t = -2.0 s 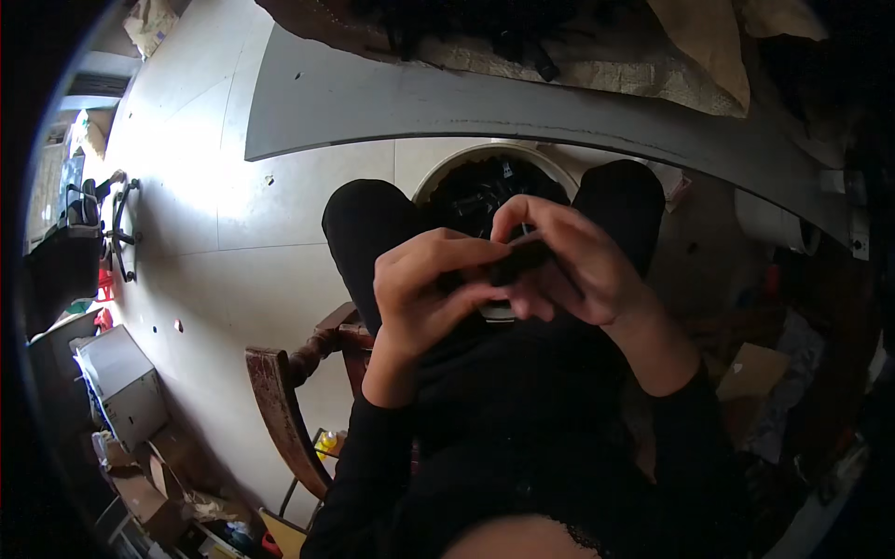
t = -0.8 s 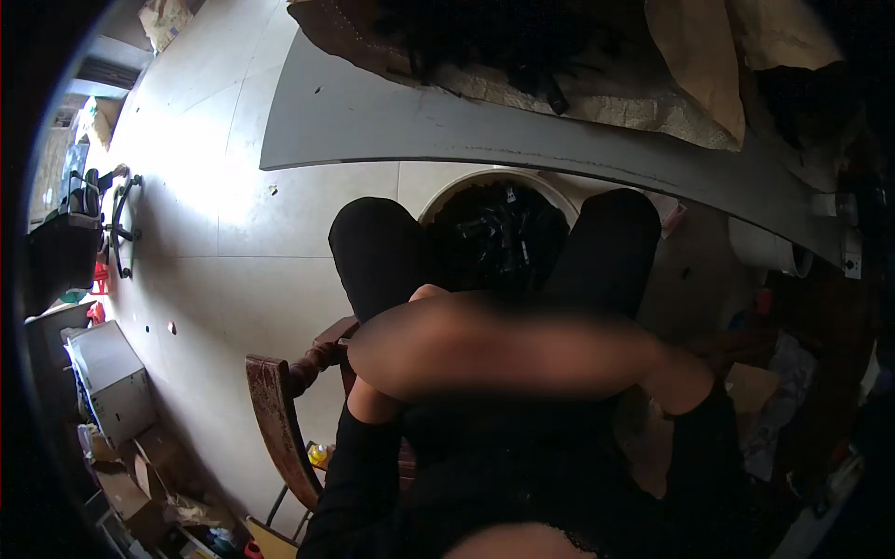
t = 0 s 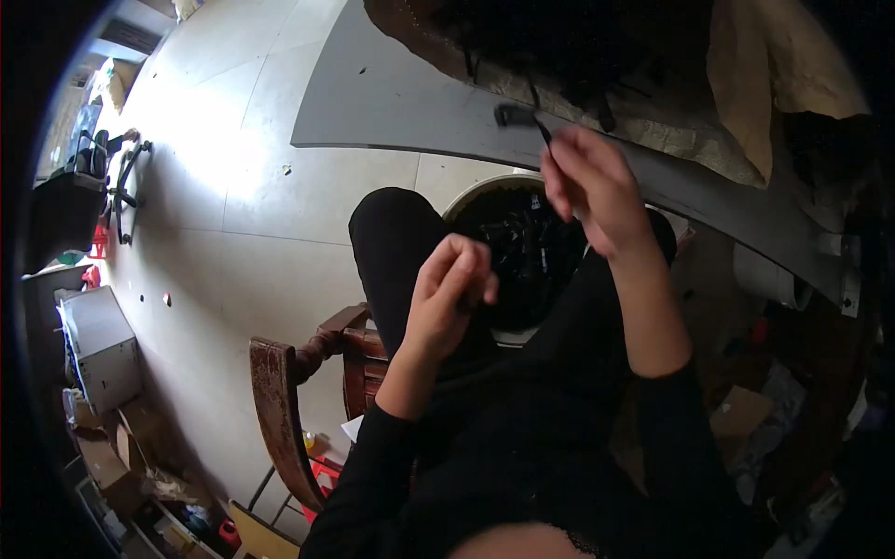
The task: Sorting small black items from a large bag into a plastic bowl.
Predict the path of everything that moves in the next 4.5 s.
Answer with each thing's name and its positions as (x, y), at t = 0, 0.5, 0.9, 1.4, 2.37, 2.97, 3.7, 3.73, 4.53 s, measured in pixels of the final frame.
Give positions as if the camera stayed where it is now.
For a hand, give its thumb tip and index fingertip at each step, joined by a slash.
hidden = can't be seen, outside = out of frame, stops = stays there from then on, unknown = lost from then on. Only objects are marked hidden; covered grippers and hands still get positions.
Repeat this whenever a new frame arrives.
small black plastic part: (516, 116) (543, 297) (543, 306) (555, 317) (552, 302) (540, 317) (521, 353) (521, 354) hidden
small black plastic part: (604, 113) (604, 113) (604, 113) (604, 113) (604, 113) (604, 113) (604, 113) (604, 113) (620, 163)
left hand: (466, 249)/(477, 263) (520, 303)/(515, 294) (529, 313)/(519, 303) (542, 325)/(537, 315) (547, 318)/(540, 301) (538, 331)/(528, 300) (521, 371)/(517, 344) (519, 372)/(515, 345) (521, 257)/(509, 238)
right hand: (557, 147)/(544, 149) (585, 296)/(546, 283) (569, 307)/(548, 296) (586, 317)/(562, 311) (563, 300)/(564, 300) (576, 281)/(544, 298) (527, 364)/(523, 359) (525, 364)/(522, 361) (630, 148)/(617, 140)

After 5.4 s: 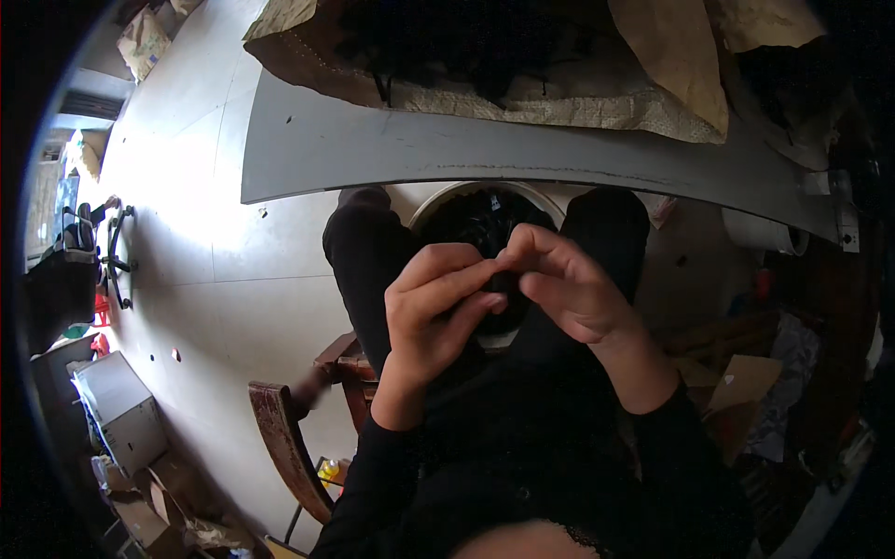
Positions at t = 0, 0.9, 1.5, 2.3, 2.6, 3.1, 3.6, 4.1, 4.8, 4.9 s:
small black plastic part: (501, 282) (506, 292) (503, 362) hidden hidden hidden hidden hidden hidden hidden
small black plastic part: hidden hidden hidden (483, 88) (486, 137) (484, 261) (484, 301) (490, 285) hidden hidden
left hand: (496, 294)/(497, 259) (505, 313)/(500, 270) (497, 382)/(499, 350) (419, 259)/(432, 273) (447, 217)/(464, 186) (485, 270)/(480, 236) (487, 328)/(481, 284) (486, 299)/(484, 263) (498, 294)/(488, 250) (502, 295)/(493, 246)
right hand: (530, 278)/(504, 264) (518, 259)/(503, 275) (510, 379)/(491, 373) (481, 82)/(483, 72) (541, 123)/(530, 123) (511, 257)/(496, 255) (498, 322)/(486, 306) (517, 287)/(502, 245) (505, 233)/(507, 225) (507, 181)/(506, 174)

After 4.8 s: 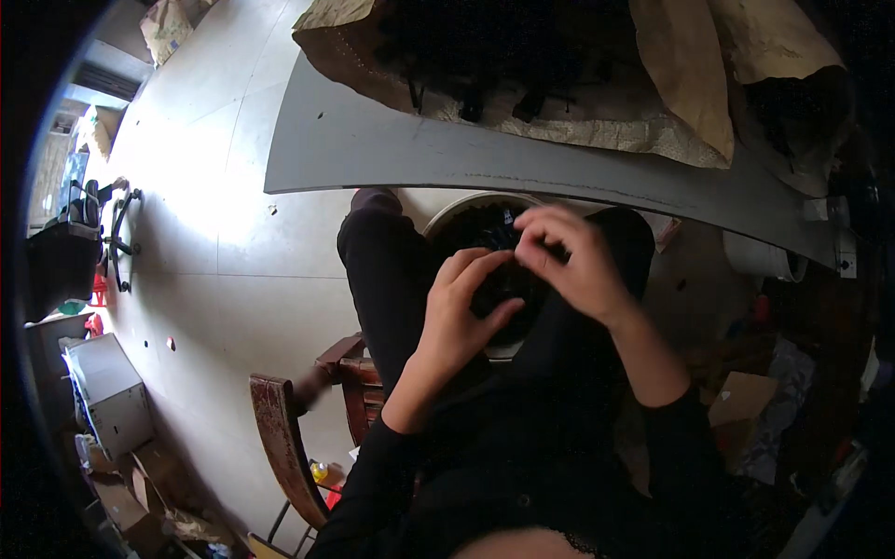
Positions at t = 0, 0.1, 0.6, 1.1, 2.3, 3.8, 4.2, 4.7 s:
small black plastic part: (473, 105) (473, 105) (460, 134) (502, 272) (505, 292) (477, 241) (495, 257) (509, 259)
left hand: (513, 301)/(506, 258) (515, 303)/(510, 255) (440, 249)/(434, 208) (482, 288)/(468, 263) (511, 318)/(485, 283) (468, 256)/(450, 234) (509, 275)/(489, 252) (512, 264)/(499, 251)
right hand: (524, 242)/(526, 235) (530, 193)/(529, 187) (480, 142)/(465, 117) (552, 270)/(508, 246) (538, 264)/(507, 274) (502, 225)/(487, 223) (511, 250)/(507, 247) (516, 267)/(522, 248)

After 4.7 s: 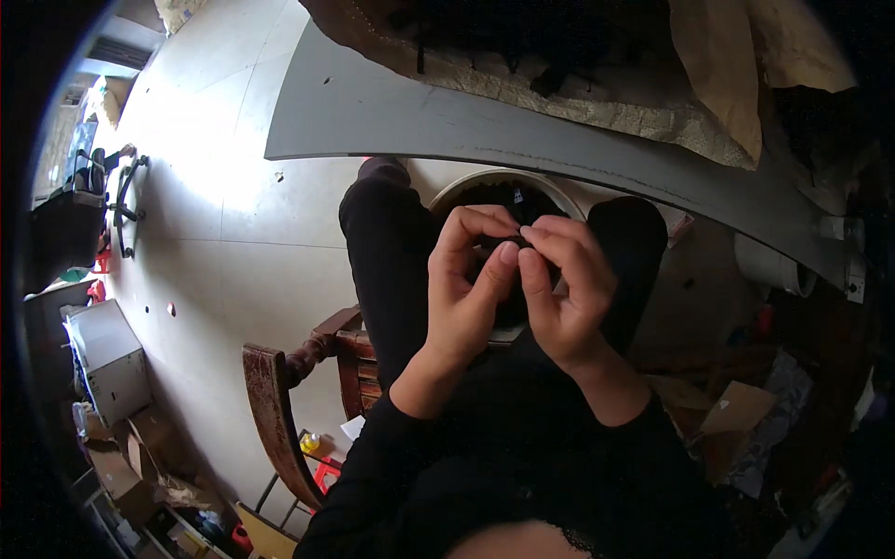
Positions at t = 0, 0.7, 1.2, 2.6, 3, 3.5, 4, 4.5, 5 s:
small black plastic part: (515, 242) (543, 240) (520, 266) hidden hidden hidden hidden hidden hidden
small black plastic part: (548, 80) (548, 80) (548, 80) (559, 80) (508, 95) (510, 104) stops
small black plastic part: hidden hidden hidden (610, 103) (465, 110) (500, 192) (513, 212) (515, 219) (514, 247)
left hand: (518, 248)/(504, 232) (506, 306)/(515, 229) (530, 285)/(520, 245) (527, 203)/(521, 183) (480, 134)/(469, 110) (503, 211)/(510, 175) (502, 217)/(509, 215) (520, 243)/(506, 187) (537, 273)/(497, 246)
right hand: (522, 251)/(529, 231) (578, 228)/(555, 228) (541, 262)/(539, 225) (627, 90)/(620, 87) (534, 136)/(523, 112) (531, 175)/(490, 160) (517, 218)/(513, 181) (522, 207)/(520, 208) (535, 242)/(519, 229)

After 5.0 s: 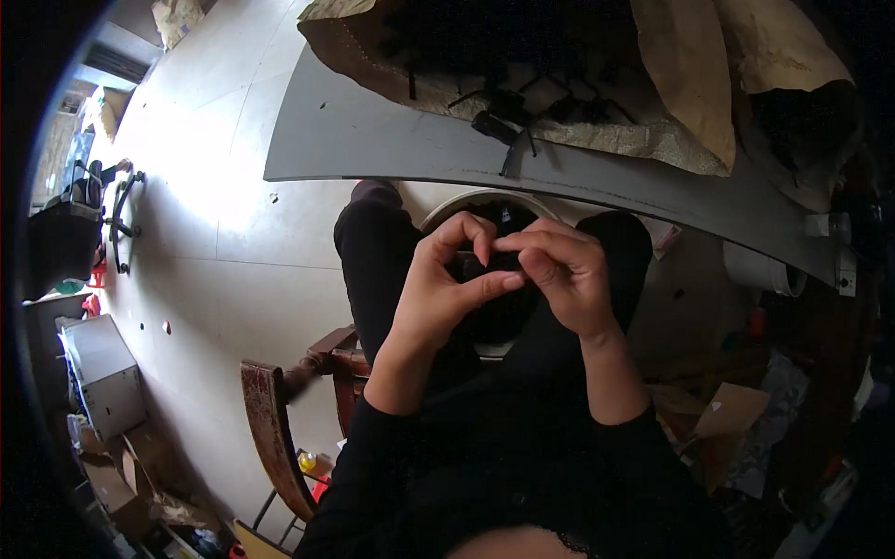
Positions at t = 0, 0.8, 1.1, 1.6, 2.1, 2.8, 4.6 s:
small black plastic part: (501, 261) (521, 270) (520, 273) hidden hidden hidden hidden
small black plastic part: (505, 102) (505, 102) (505, 102) (510, 97) (491, 277) (520, 281) hidden
small black plastic part: hidden hidden hidden hidden (560, 109) (560, 109) (506, 265)
left hand: (524, 285)/(486, 261) (527, 288)/(512, 272) (524, 286)/(509, 285) (509, 292)/(509, 253) (494, 303)/(469, 279) (516, 316)/(517, 268) (514, 281)/(513, 245)
right hand: (521, 256)/(505, 245) (536, 264)/(537, 266) (525, 277)/(527, 273) (515, 96)/(517, 80) (506, 260)/(507, 258) (545, 254)/(535, 264) (522, 269)/(499, 256)

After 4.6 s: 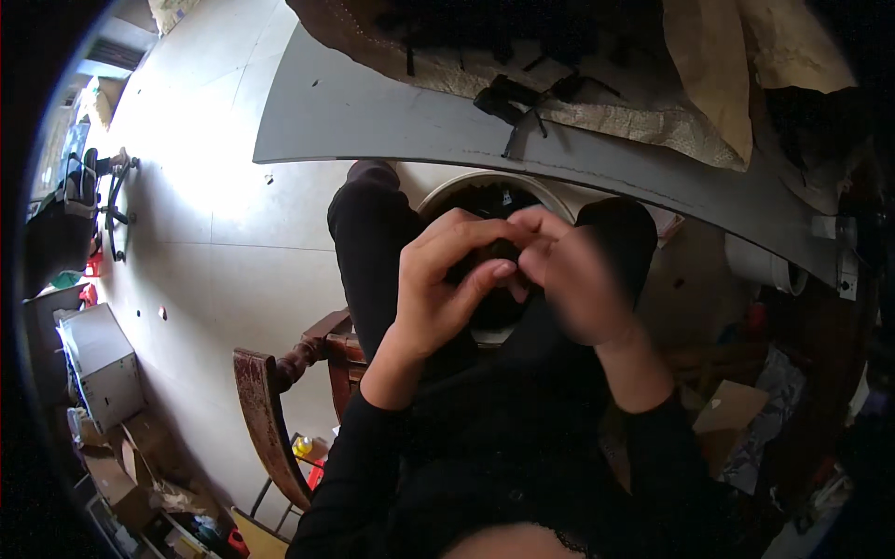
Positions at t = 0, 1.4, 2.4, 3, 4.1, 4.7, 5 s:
small black plastic part: (516, 91) (516, 91) (508, 64) (495, 262) (526, 274) (531, 272) (557, 285)
left hand: (515, 270)/(514, 231) (526, 284)/(502, 263) (494, 269)/(497, 237) (520, 313)/(477, 266) (530, 281)/(515, 269) (538, 282)/(533, 268) (555, 324)/(569, 260)
right hand: (524, 257)/(499, 243) (534, 255)/(522, 248) (527, 73)/(513, 40) (513, 248)/(510, 223) (547, 268)/(540, 251) (553, 262)/(546, 252) (590, 235)/(567, 238)

